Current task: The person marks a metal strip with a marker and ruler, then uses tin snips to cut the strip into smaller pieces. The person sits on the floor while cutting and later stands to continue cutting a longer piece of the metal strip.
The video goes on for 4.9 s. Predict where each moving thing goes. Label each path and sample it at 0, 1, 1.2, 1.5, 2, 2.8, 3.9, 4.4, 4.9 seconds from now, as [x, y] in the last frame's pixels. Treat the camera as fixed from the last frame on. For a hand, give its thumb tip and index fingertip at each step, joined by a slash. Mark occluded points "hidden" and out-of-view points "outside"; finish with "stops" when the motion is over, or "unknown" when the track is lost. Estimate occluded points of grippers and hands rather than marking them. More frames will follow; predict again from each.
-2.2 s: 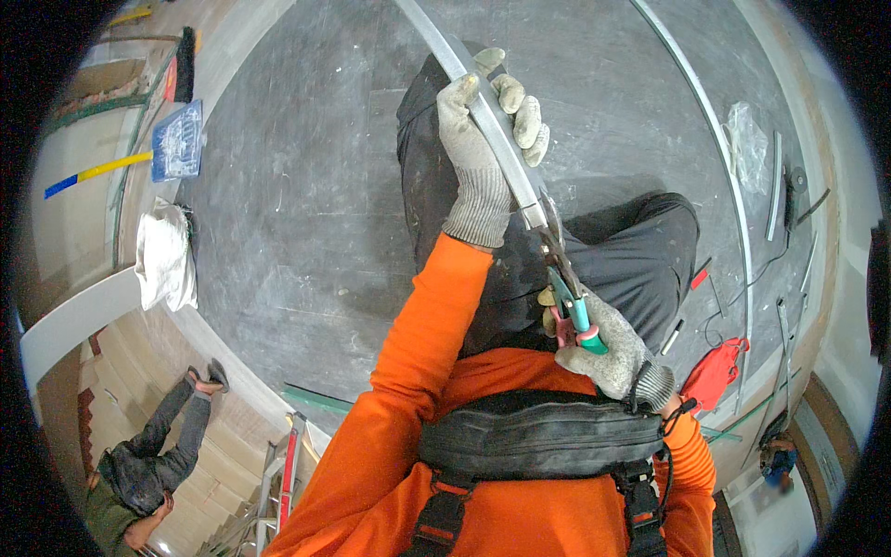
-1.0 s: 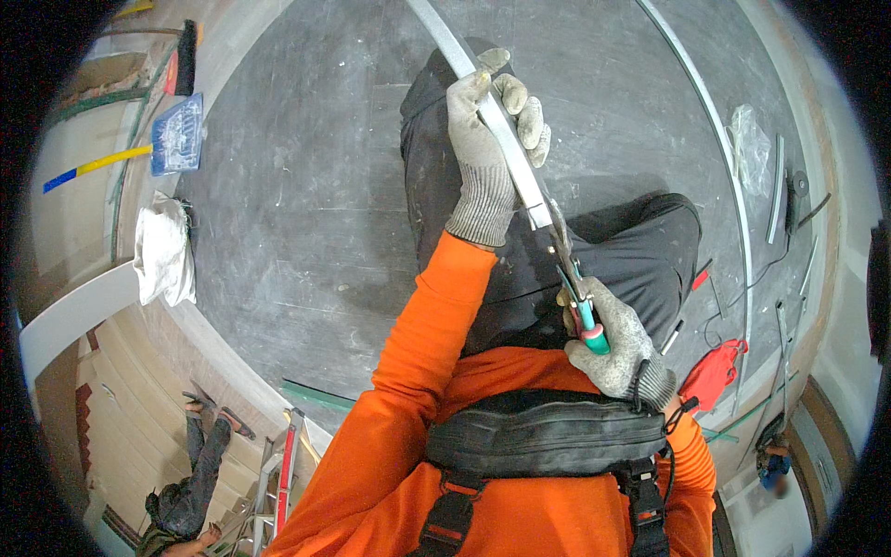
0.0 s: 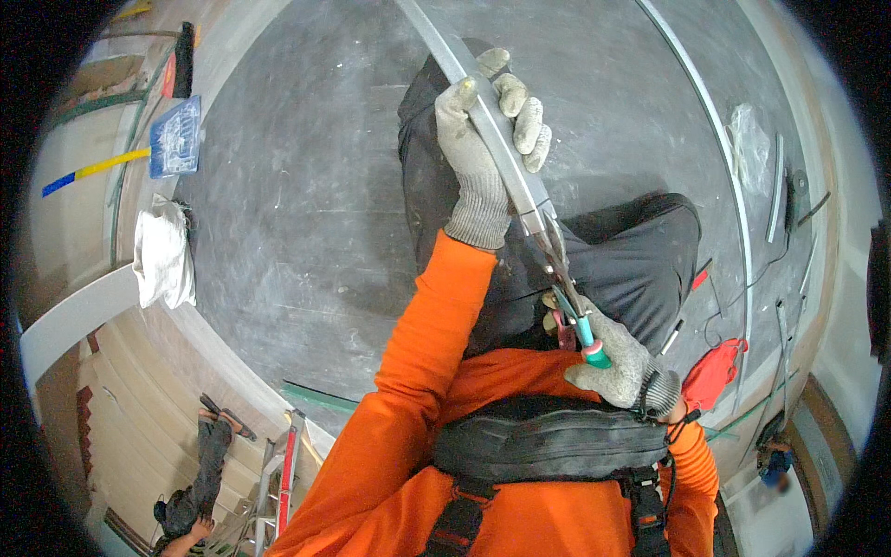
long silver metal channel strip: [487, 114] [493, 115] [495, 116] [493, 115] [492, 116] [492, 114] [479, 113] outside outside
tin snips with green and pink handles: [568, 290] [575, 288] [574, 288] [570, 287] [569, 281] [567, 276] [562, 273] [598, 285] [676, 347]
left hand: [455, 82]/[507, 55] [463, 79]/[510, 56] [465, 79]/[512, 56] [461, 80]/[507, 56] [462, 83]/[508, 58] [465, 84]/[509, 62] [454, 84]/[502, 62] [486, 41]/[528, 32] [479, 23]/[488, 12]
right hand: [569, 371]/[553, 302] [572, 356]/[572, 325] [572, 352]/[573, 325] [566, 355]/[566, 322] [568, 346]/[570, 318] [564, 342]/[558, 293] [559, 360]/[555, 290] [597, 363]/[608, 292] [683, 350]/[679, 340]

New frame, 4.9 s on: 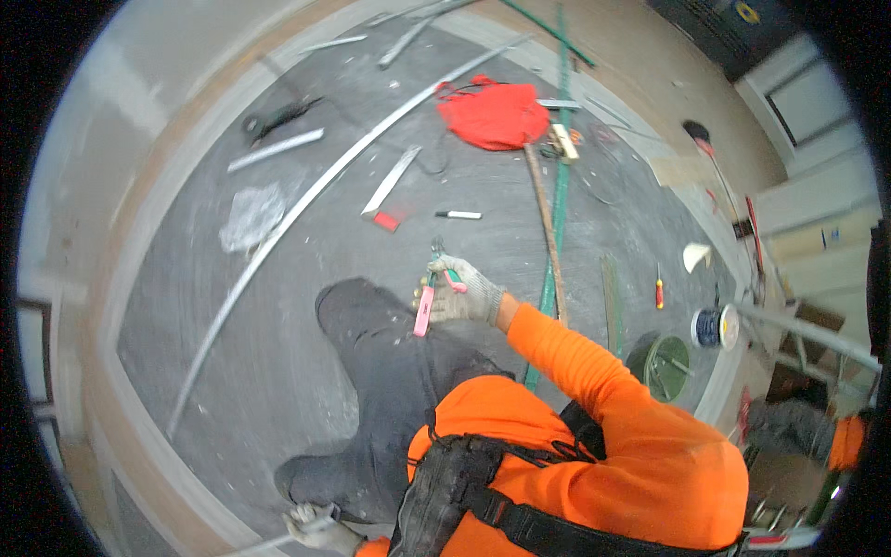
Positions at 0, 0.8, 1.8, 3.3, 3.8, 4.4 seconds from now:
long silver metal channel strip: [285, 538] [231, 426] [212, 441] [594, 228] [641, 139] hidden
tin snips with green and pink handles: [434, 283] [540, 284] [556, 291] [556, 291] [556, 291] hidden
red-handled snips: [711, 199] [711, 199] [711, 199] [711, 199] [718, 144] hidden
left hand: [290, 517]/[282, 507] [247, 428]/[222, 411] [285, 355]/[306, 346] [598, 215]/[607, 223] [636, 168]/[638, 170] unknown
right hand: [435, 267]/[429, 277] [530, 309]/[560, 281] [639, 411]/[638, 403] [712, 229]/[713, 233] [729, 150]/[716, 148] unknown

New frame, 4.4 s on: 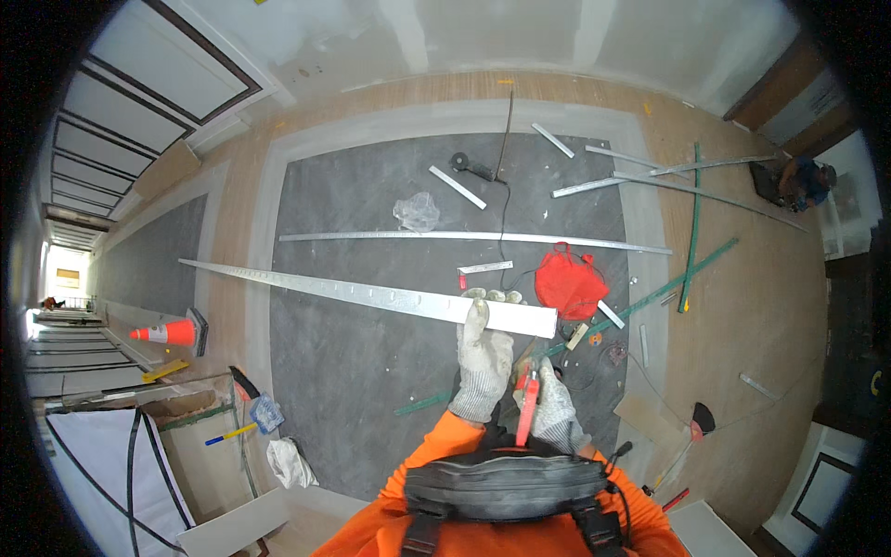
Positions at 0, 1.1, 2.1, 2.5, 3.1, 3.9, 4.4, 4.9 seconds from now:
long silver metal channel strip: [397, 299] [378, 312] [411, 319] [422, 321] [427, 323] [429, 325] [433, 328] [437, 329]
red-handled snips: [528, 400] [610, 357] [589, 355] [596, 353] stops
left hand: [479, 301]/[484, 293] [465, 314]/[457, 299] [469, 321]/[474, 316] [473, 323]/[477, 321] [475, 324]/[481, 322] [478, 325]/[483, 324] stops
right hand: [520, 389]/[527, 368] [598, 389]/[590, 368] [578, 383]/[565, 356] [582, 382]/[567, 364] [575, 380]/[576, 370] [576, 381]/[578, 371] [575, 381]/[581, 375] [574, 385]/[579, 380]

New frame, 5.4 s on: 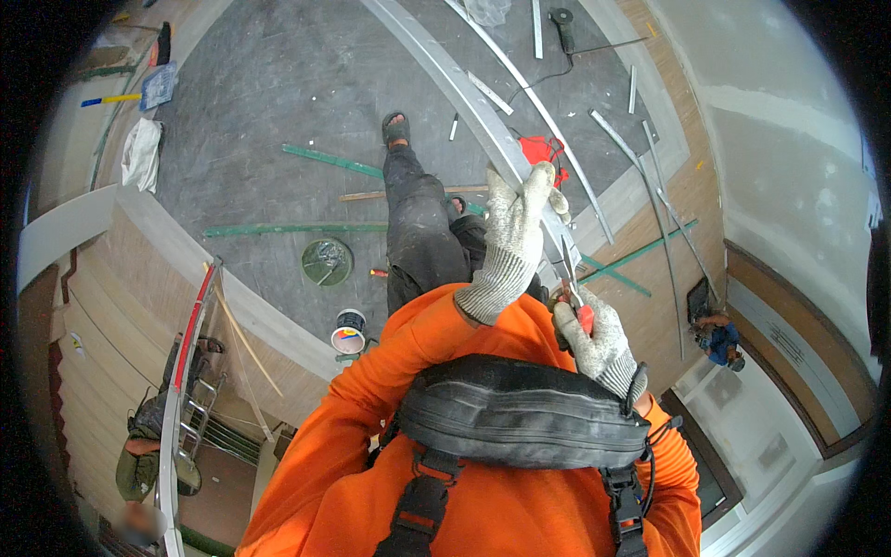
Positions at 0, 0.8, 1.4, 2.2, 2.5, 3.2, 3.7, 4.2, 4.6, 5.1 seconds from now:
long silver metal channel strip: [480, 114] [442, 107] [436, 120] [441, 116] [442, 116] [436, 129] stops
red-handled snips: [575, 294] [561, 321] [584, 329] [582, 329] [578, 320] [560, 306] stops
left hand: [546, 167]/[527, 163] [447, 149]/[518, 155] [436, 146]/[511, 155] [453, 144]/[510, 157] [453, 143]/[507, 155] [451, 160]/[499, 167] [452, 157]/[502, 172] stops
right hand: [558, 308]/[555, 305] [553, 352]/[561, 305] [577, 361]/[580, 319] [578, 367]/[573, 326] [569, 354]/[568, 311] [549, 328]/[551, 304] [545, 324]/[543, 316] [542, 321]/[539, 312] [540, 316]/[539, 320] [537, 318]/[538, 327]

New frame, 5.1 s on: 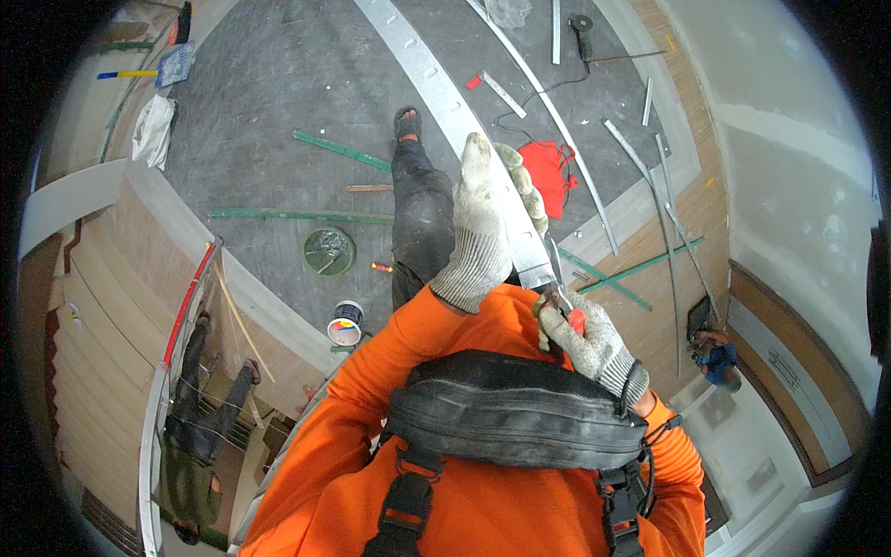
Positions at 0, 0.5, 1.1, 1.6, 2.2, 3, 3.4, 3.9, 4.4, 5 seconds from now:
long silver metal channel strip: [451, 111] [451, 114] [448, 116] [444, 117] [456, 121] [438, 137] [441, 146] [443, 142] [448, 142] [451, 141]
red-handled snips: [561, 295] [559, 297] [557, 300] [554, 301] [553, 324] [544, 331] [536, 328] [536, 323] [541, 316] [544, 314]
left hand: [466, 140]/[510, 162] [467, 140]/[511, 162] [466, 143]/[509, 164] [461, 148]/[504, 164] [424, 142]/[503, 162] [424, 154]/[478, 189] [444, 167]/[482, 195] [450, 166]/[482, 196] [447, 158]/[491, 192] [446, 153]/[497, 189]
right hand: [542, 310]/[542, 321] [540, 307]/[540, 323] [537, 310]/[540, 327] [532, 312]/[534, 330] [537, 351]/[538, 308] [529, 358]/[535, 318] [521, 351]/[523, 318] [521, 342]/[515, 334] [525, 335]/[525, 328] [525, 326]/[527, 333]

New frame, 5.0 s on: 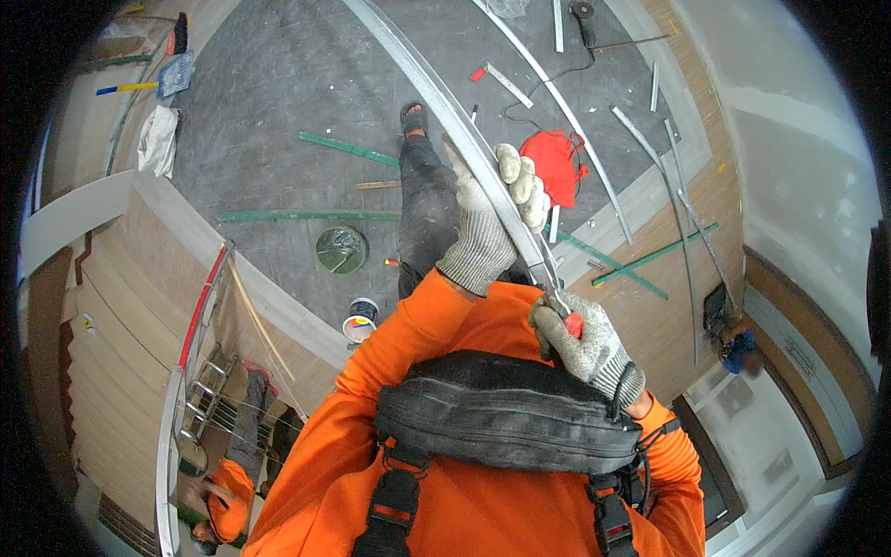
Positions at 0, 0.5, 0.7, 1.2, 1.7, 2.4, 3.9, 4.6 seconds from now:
long silver metal channel strip: [454, 128] [408, 43] [416, 0] outside outside outside outside hidden
red-handled snips: [558, 302] [580, 301] [626, 301] [551, 30] outside [595, 6] hidden hidden
left hand: [449, 140]/[504, 175] [436, 80]/[480, 86] [494, 64]/[504, 76] [573, 85]/[580, 94] [558, 132]/[574, 144] outside unknown
right hand: [538, 315]/[541, 323] [577, 323]/[571, 299] [616, 320]/[610, 308] [530, 43]/[554, 27] outside [582, 18]/[598, 8] unknown

